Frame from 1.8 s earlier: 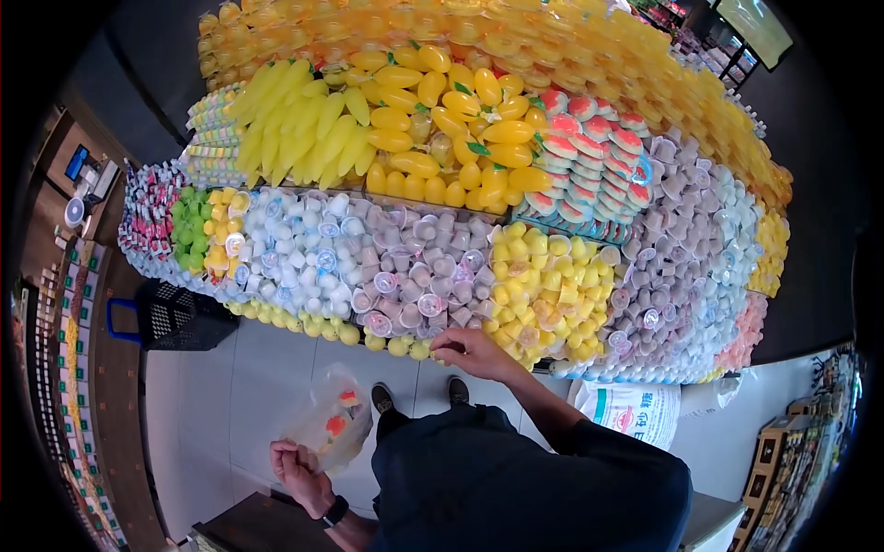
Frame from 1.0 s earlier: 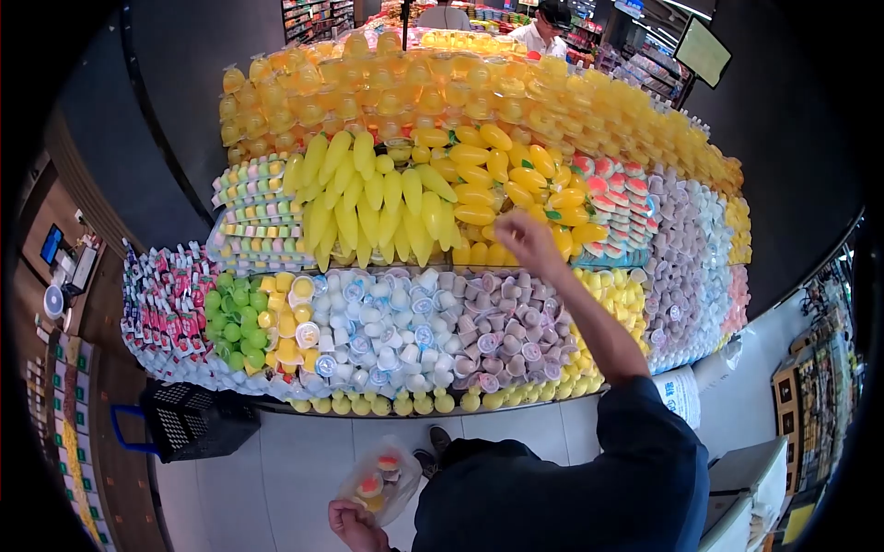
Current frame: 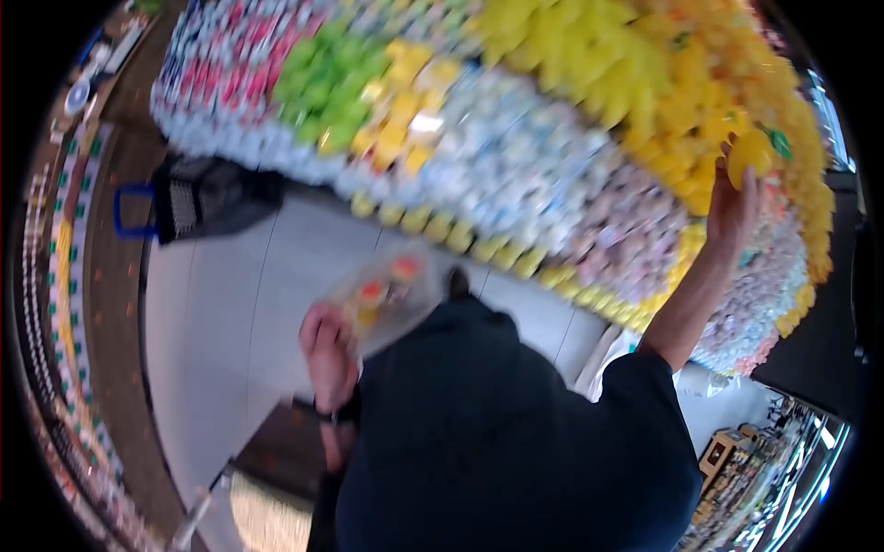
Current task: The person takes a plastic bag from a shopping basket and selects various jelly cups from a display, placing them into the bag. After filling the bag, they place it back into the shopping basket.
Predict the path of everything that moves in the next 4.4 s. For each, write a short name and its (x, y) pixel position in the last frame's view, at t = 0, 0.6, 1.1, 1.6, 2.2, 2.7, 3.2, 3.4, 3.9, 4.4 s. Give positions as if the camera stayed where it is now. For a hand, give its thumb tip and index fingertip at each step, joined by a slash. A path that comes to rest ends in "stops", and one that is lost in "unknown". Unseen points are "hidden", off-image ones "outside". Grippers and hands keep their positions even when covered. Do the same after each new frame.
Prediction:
clear plastic bag: (384, 297) (349, 297) (372, 304) (384, 300) (395, 302) (399, 302) (405, 295) (396, 298) (380, 308) (355, 315)
orange mango-shaped jelly: (750, 155) (351, 300) (357, 300) (356, 297) (366, 306) (370, 307) (376, 305) (376, 303) hidden hidden
orange mango-shaped jelly: (671, 50) (671, 50) (671, 50) (671, 50) (671, 43) (671, 42) (746, 116) (611, 178) (367, 304) (356, 312)
left hand: (332, 313)/(334, 324) (308, 298)/(306, 307) (322, 312)/(322, 320) (330, 306)/(328, 318) (331, 317)/(333, 327) (339, 317)/(341, 329) (345, 310)/(349, 319) (344, 310)/(347, 320) (336, 317)/(339, 329) (313, 331)/(314, 340)
right hand: (745, 166)/(748, 141) (354, 311)/(340, 283) (397, 306)/(388, 294) (636, 130)/(633, 119) (694, 64)/(698, 55) (689, 58)/(687, 51) (762, 135)/(756, 118) (615, 196)/(607, 162) (384, 311)/(367, 290) (395, 294)/(394, 286)

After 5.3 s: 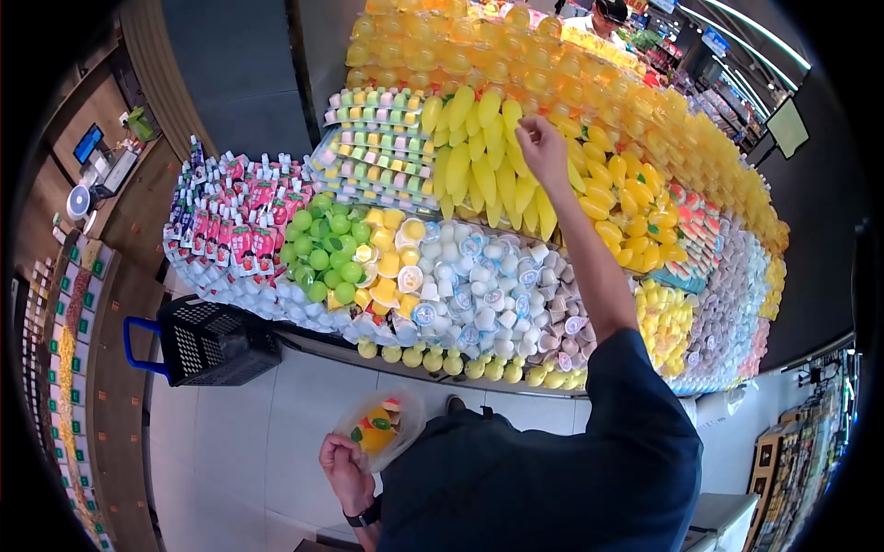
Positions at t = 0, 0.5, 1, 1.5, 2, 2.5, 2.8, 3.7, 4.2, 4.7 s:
clear plastic bag: (380, 428) (382, 432) (380, 429) (375, 428) (342, 437) (327, 424) (314, 423) (304, 390) (274, 365) (268, 349)
orange mango-shaped jelly: (377, 431) (379, 437) (363, 431) hidden hidden hidden (293, 418) (305, 378) (261, 345) (260, 338)
yellow banana-shaped jelly: hidden (520, 113) (481, 283) (370, 432) (349, 443) (316, 433) (280, 431) (289, 403) (261, 369) (251, 358)
left hand: (348, 445)/(349, 449) (353, 452)/(354, 455) (346, 442)/(351, 444) (348, 437)/(352, 440) (358, 436)/(363, 432) (324, 427)/(326, 427) (298, 430)/(297, 433) (266, 408)/(267, 410) (250, 369)/(246, 371) (235, 354)/(232, 357)
right hand: (519, 132)/(520, 126) (515, 106)/(533, 105) (479, 296)/(470, 275) (380, 442)/(367, 424) (376, 439)/(372, 430) (366, 429)/(362, 417) (359, 431)/(350, 416) (355, 361)/(350, 351) (315, 355)/(312, 344) (436, 271)/(449, 259)

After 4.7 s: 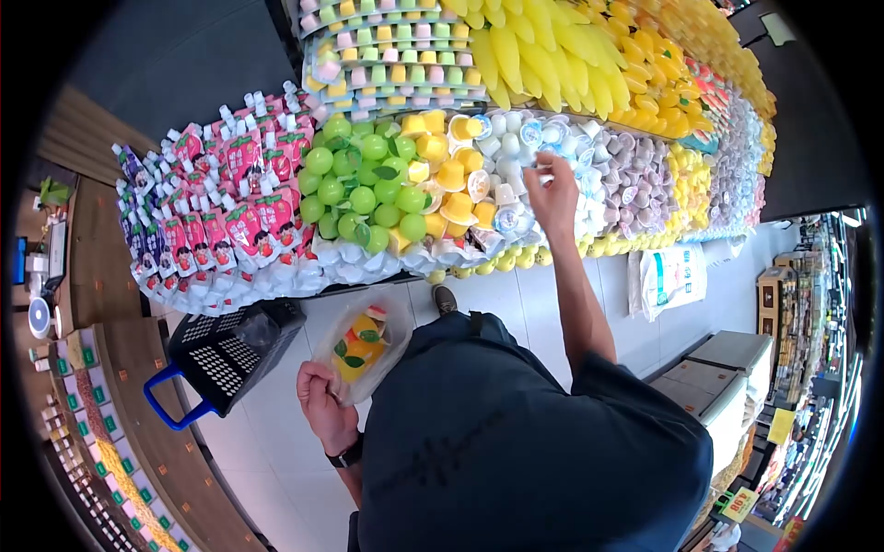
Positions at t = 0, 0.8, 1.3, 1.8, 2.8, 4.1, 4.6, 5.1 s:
orange mango-shaped jelly: (362, 341) (366, 341) (367, 345) (368, 348) (383, 339) hidden (362, 345) (380, 337)
yellow banana-shaped jelly: (348, 366) (356, 366) (356, 371) (355, 377) (366, 370) hidden (351, 377) (364, 369)
small white jelly cup: hidden (557, 142) (352, 358) hidden hidden hidden hidden hidden
small white jelly cup: hidden hidden hidden hidden (533, 149) (365, 369) hidden hidden
left hand: (324, 372)/(326, 379) (330, 371)/(334, 377) (325, 378)/(329, 385) (330, 386)/(333, 391) (336, 378)/(339, 385) (341, 381)/(343, 382) (332, 384)/(335, 390) (330, 378)/(334, 387)
right hand: (525, 173)/(536, 157) (546, 138)/(554, 125) (373, 357)/(361, 341) (410, 312)/(423, 310) (530, 161)/(531, 144) (376, 375)/(361, 370) (399, 299)/(396, 296) (537, 188)/(536, 182)

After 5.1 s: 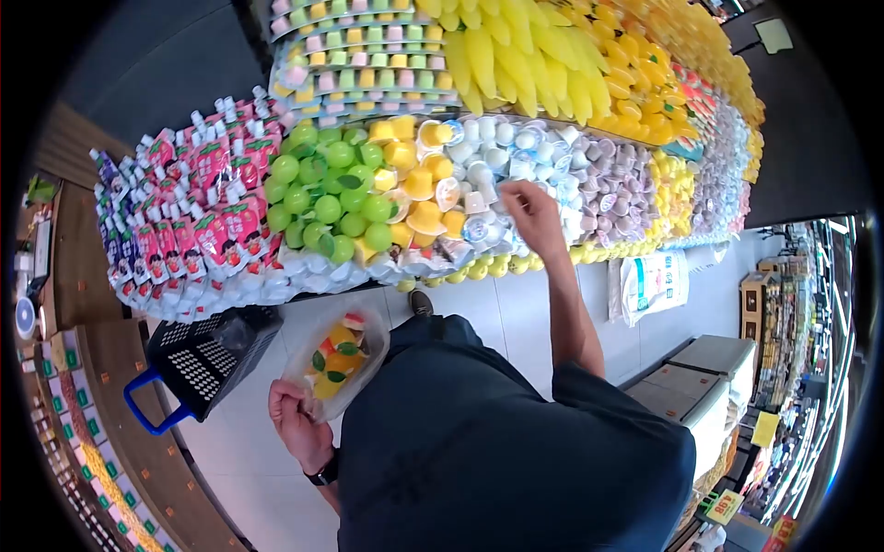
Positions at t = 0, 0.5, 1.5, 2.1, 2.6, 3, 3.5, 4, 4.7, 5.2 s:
clear plastic bag: (338, 359) (345, 350) (341, 352) (330, 362) (315, 375) (314, 378) (315, 382) (316, 375) (318, 383) (318, 384)
orange mango-shaped jelly: (343, 351) (351, 343) (341, 342) (324, 357) (311, 370) (311, 371) (313, 377) hidden hidden (318, 374)
small white jelly cup: hidden (588, 158) (390, 295) hidden hidden hidden hidden hidden hidden hidden
round green jelly: hidden hidden hidden hidden (358, 222) (365, 189) (348, 190) (312, 390) (305, 401) (308, 406)
left hand: (294, 390)/(297, 400) (296, 381)/(301, 391) (307, 378)/(310, 385) (303, 393)/(304, 400) (291, 403)/(291, 410) (295, 407)/(295, 414) (295, 411)/(296, 415) (294, 404)/(294, 411) (292, 409)/(294, 417) (294, 415)/(295, 423)
right hand: (507, 197)/(506, 191) (583, 158)/(586, 157) (395, 304)/(384, 287) (350, 371)/(332, 363) (372, 278)/(363, 266) (366, 205)/(369, 182) (366, 193)/(366, 185) (326, 385)/(313, 383) (336, 362)/(321, 359) (398, 207)/(397, 195)

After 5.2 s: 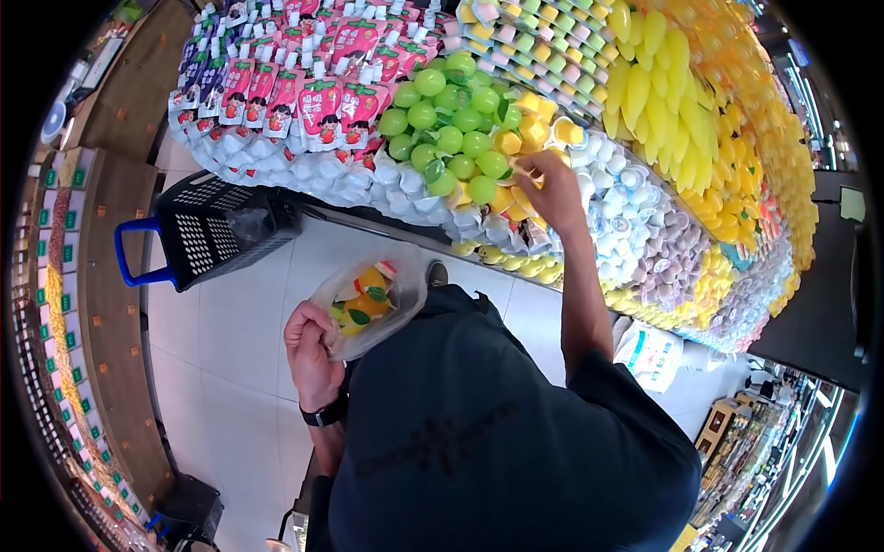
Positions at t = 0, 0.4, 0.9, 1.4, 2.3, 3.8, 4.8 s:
clear plastic bag: (367, 298) (369, 298) (377, 295) (374, 294) (367, 294) (321, 300) (247, 288)
orange mango-shaped jelly: (372, 288) (373, 288) (380, 284) (375, 284) (365, 284) (321, 292) (257, 274)
round green jelly: (343, 317) (345, 317) (352, 311) hidden hidden hidden (229, 304)
round green jelly: (492, 164) (492, 164) (492, 164) (492, 164) (477, 195) hidden (249, 318)
right hand: (522, 173)/(527, 162) (518, 177)/(519, 164) (518, 172)/(518, 160) (517, 171)/(520, 161) (497, 205)/(495, 193) (374, 280)/(371, 274) (307, 250)/(306, 245)

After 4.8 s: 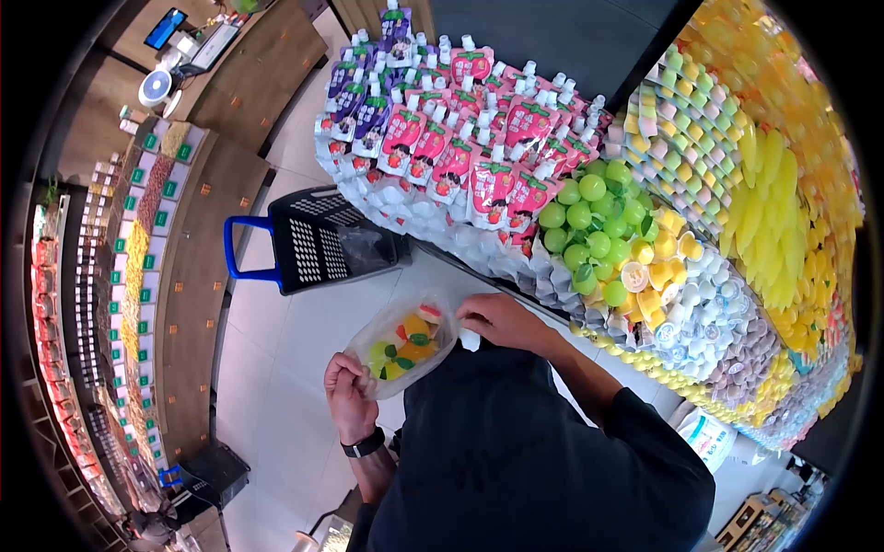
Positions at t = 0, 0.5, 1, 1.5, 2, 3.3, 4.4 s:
clear plastic bag: (402, 345) (363, 295) (322, 282) (320, 277) (316, 275) (294, 283) (287, 281)
orange mango-shaped jelly: (414, 335) (369, 290) (326, 278) (321, 271) (317, 269) hidden hidden
round green jelly: (380, 355) (337, 297) hidden hidden hidden hidden hidden
round green jelly: (394, 368) (344, 311) hidden hidden hidden hidden hidden
pink jelly drink pouch: (490, 190) (490, 190) (489, 191) (497, 199) (357, 265) (307, 290) (304, 289)
purple jelly drink pouch: (396, 33) (396, 33) (396, 33) (396, 33) (396, 33) (396, 33) (312, 242)
left hand: (355, 368)/(354, 375) (321, 303)/(317, 309) (295, 285)/(289, 290) (291, 288)/(287, 289) (292, 283)/(288, 286) (276, 297)/(272, 301) (272, 291)/(268, 295)
right hand: (467, 325)/(465, 319) (438, 269)/(439, 260) (483, 152)/(488, 135) (481, 180)/(494, 166) (341, 258)/(346, 239) (348, 140)/(348, 130) (320, 239)/(311, 225)

